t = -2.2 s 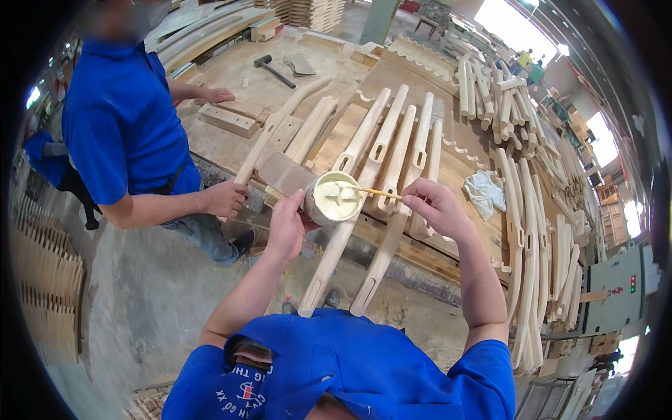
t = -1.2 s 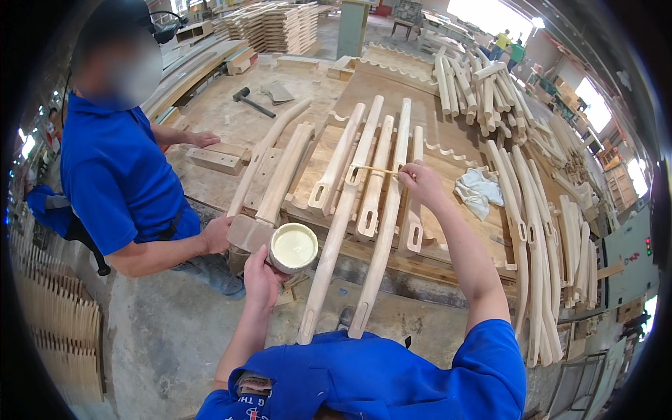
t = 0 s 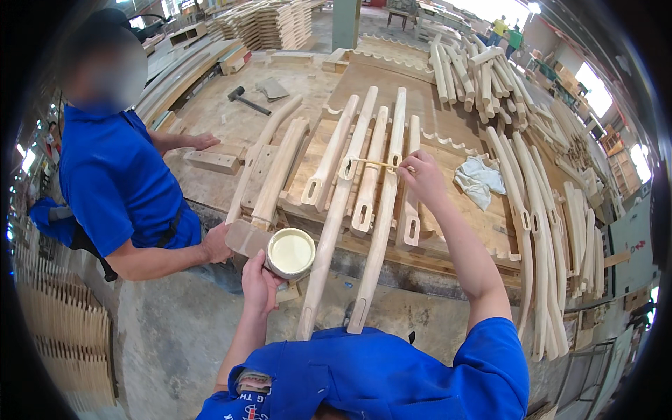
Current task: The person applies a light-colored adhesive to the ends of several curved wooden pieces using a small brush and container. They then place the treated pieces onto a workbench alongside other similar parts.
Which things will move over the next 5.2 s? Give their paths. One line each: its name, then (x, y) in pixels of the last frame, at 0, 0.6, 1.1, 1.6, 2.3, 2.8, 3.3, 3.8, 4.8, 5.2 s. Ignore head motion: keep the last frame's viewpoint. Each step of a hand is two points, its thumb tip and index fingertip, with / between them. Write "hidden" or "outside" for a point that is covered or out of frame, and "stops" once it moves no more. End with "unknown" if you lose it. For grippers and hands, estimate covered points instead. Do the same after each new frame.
round glue container with flap: (290, 254) (290, 254) (288, 258) (297, 239) (320, 233) (337, 232) (292, 243) (288, 247) (281, 250) (279, 248)
thin glue brush: (376, 163) (377, 162) (368, 174) (369, 187) (362, 222) (385, 221) (388, 207) (386, 229) (392, 208) (390, 211)
left hand: (260, 251)/(272, 247) (258, 254)/(275, 247) (256, 257)/(271, 250) (267, 241)/(278, 237) (282, 231)/(295, 228) (299, 226)/(312, 225) (263, 243)/(278, 239) (259, 247)/(276, 241) (254, 249)/(270, 241) (251, 249)/(267, 243)
right hand: (402, 171)/(404, 170) (403, 174)/(405, 171) (398, 178)/(398, 175) (402, 192)/(403, 189) (393, 222)/(399, 216) (413, 227)/(414, 225) (413, 213)/(416, 213) (415, 230)/(418, 228) (420, 210)/(417, 207) (421, 213)/(417, 210)

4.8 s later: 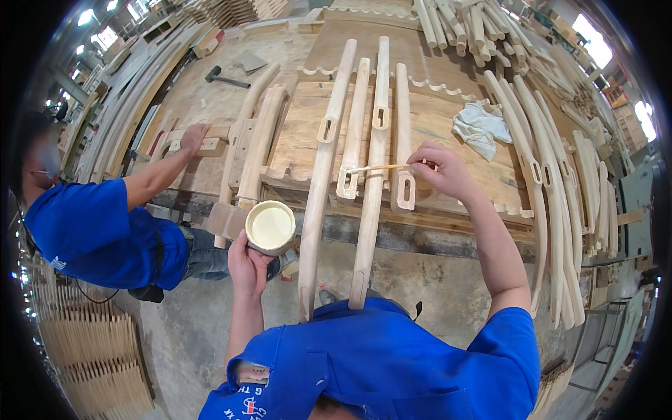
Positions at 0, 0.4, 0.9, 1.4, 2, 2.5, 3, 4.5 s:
round glue container with flap: (270, 228) (267, 227) (269, 222) (315, 204) (333, 184) (321, 182) (292, 205) (283, 215)
thin glue brush: (382, 167) (380, 171) (375, 180) (348, 180) (375, 168) (409, 120) (406, 115) (408, 113)
left hand: (241, 232)/(257, 221) (238, 233)/(254, 224) (240, 227)/(257, 218) (274, 203)/(290, 203) (290, 181)/(307, 178) (284, 181)/(300, 176) (261, 205)/(277, 200) (251, 217)/(268, 211)
right hand: (415, 166)/(411, 163) (416, 170)/(411, 167) (411, 171)/(407, 168) (386, 160)/(391, 160) (412, 171)/(413, 173) (438, 129)/(438, 129) (430, 118)/(431, 120) (434, 118)/(436, 120)

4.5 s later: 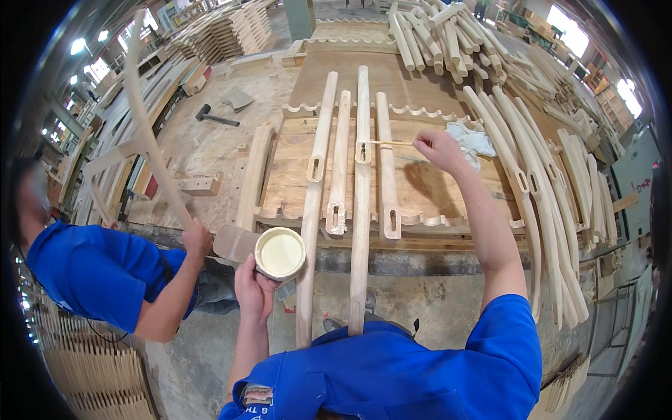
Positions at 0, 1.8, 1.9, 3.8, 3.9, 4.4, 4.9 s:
round glue container with flap: (279, 253) (284, 255) (286, 256) (328, 268) (327, 270) (331, 273) (330, 275)
thin glue brush: (392, 143) (388, 166) (385, 171) (414, 209) (414, 206) (415, 223) (419, 206)
left hand: (249, 256)/(265, 250) (251, 260)/(267, 254) (254, 258)/(269, 252) (294, 280)/(309, 266) (294, 281)/(308, 267) (297, 284)/(311, 270) (295, 284)/(310, 275)
right hand: (417, 145)/(419, 146) (415, 163)/(418, 161) (414, 168)/(417, 166) (442, 209)/(443, 209) (442, 205)/(443, 203) (441, 216)/(441, 215) (446, 209)/(447, 207)

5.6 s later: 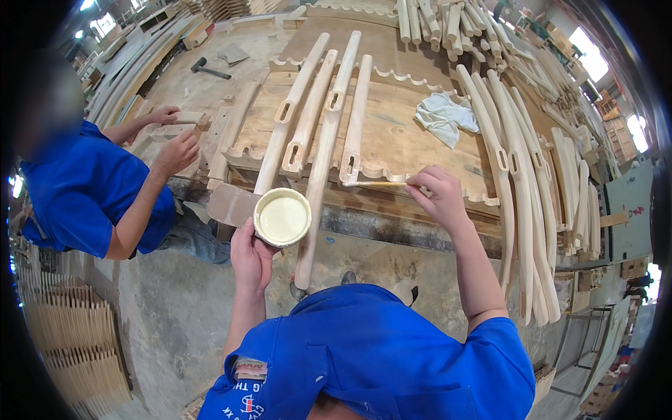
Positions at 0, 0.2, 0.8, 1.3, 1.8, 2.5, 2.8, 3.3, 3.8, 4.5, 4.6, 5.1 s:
round glue container with flap: (282, 217) (280, 216) (276, 215) (275, 211) (382, 127) (406, 125) stops
thin glue brush: (380, 184) (381, 159) (382, 170) (379, 174) (459, 140) (428, 152) (437, 155) stops
long curved slotted wooden piece: (329, 126) (329, 126) (329, 126) (329, 126) (329, 126) (329, 126) (329, 126) (328, 130) (274, 127) (260, 124) stops
short slotted wooden piece: (311, 109) (311, 109) (311, 109) (311, 109) (311, 109) (311, 109) (311, 109) (312, 108) (252, 88) (260, 92) stops
left hand: (247, 219)/(264, 212) (246, 219)/(263, 211) (242, 220)/(258, 208) (240, 215)/(257, 201) (367, 103)/(372, 107) (349, 68)/(342, 67) (264, 212)/(260, 204) (317, 108)/(314, 107) (261, 88)/(266, 89) (241, 125)/(253, 116) (263, 138)/(277, 130) (370, 115)/(360, 107)
right hand: (411, 182)/(415, 180) (410, 172)/(414, 170) (411, 177)/(412, 174) (407, 183)/(406, 179) (460, 163)/(458, 155) (442, 158)/(439, 151) (431, 198)/(431, 192) (303, 244)/(315, 216) (255, 250)/(269, 217) (301, 254)/(297, 252) (333, 262)/(329, 260) (508, 297)/(518, 291)

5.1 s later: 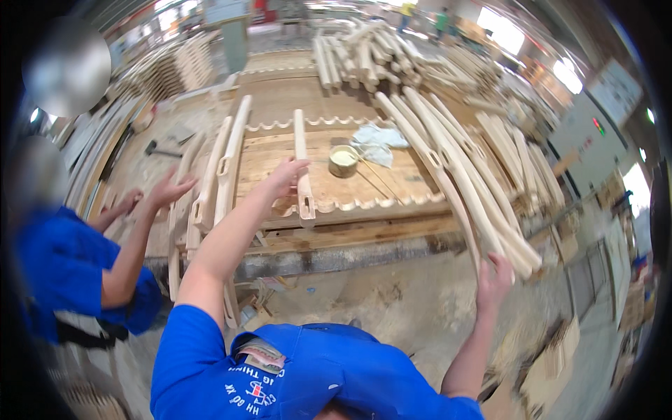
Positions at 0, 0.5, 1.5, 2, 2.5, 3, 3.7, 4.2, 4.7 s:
short slotted wooden piece: (302, 166) (265, 146) (207, 173) stops
long curved slotted wooden piece: (462, 178) (452, 170) (287, 186) (245, 195) (237, 192) stops
long curved slotted wooden piece: (444, 177) (444, 177) (444, 177) (444, 177) (444, 177) (441, 171) (305, 159) (279, 191) (277, 192)
long curved slotted wooden piece: hidden hidden hidden hidden (468, 184) (459, 175) (416, 142) (304, 192) (298, 196)
left hand: (307, 161)/(297, 157) (274, 147)/(262, 126) (218, 169)/(214, 161) (200, 244)/(199, 222) (372, 272)/(373, 256) (483, 226)/(463, 214) (327, 258)/(314, 219) (297, 271)/(289, 250) (295, 268)/(291, 254)
right hand: (481, 264)/(488, 256) (474, 246)/(482, 216) (307, 286)/(323, 242) (236, 270)/(252, 240) (478, 256)/(489, 240) (496, 251)/(488, 228) (443, 265)/(433, 232) (316, 284)/(316, 257) (307, 295)/(304, 270)

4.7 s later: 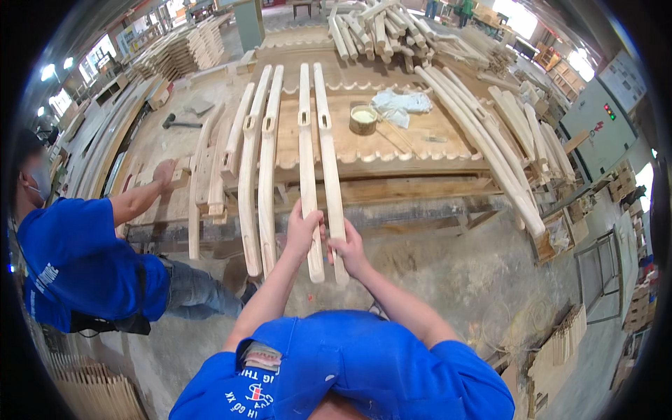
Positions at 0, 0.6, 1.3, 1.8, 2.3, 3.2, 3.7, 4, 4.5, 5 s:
long curved slotted wooden piece: (328, 148) (331, 145) (346, 144) (357, 147) (349, 150) stops
short slotted wooden piece: hidden hidden (539, 139) (539, 139) (539, 139) (535, 139) (409, 55) (289, 97) (282, 120) (304, 99)
short slotted wooden piece: hidden hidden hidden hidden hidden (525, 130) (525, 130) (510, 127) (553, 72) (377, 88)
left hand: (321, 217)/(318, 205) (321, 211)/(319, 206) (319, 212)/(318, 213) (310, 211)/(306, 206) (383, 174)/(386, 168) (492, 117)/(518, 104) (372, 101)/(371, 74) (285, 144)/(267, 131) (286, 142)/(268, 135) (299, 89)/(313, 100)
right hand: (331, 244)/(330, 221) (337, 233)/(335, 218) (354, 236)/(350, 215) (356, 238)/(356, 220) (544, 173)/(548, 163) (569, 179)/(552, 158) (517, 148)/(524, 135) (516, 135)/(519, 129) (554, 76)/(543, 72) (400, 69)/(389, 56)

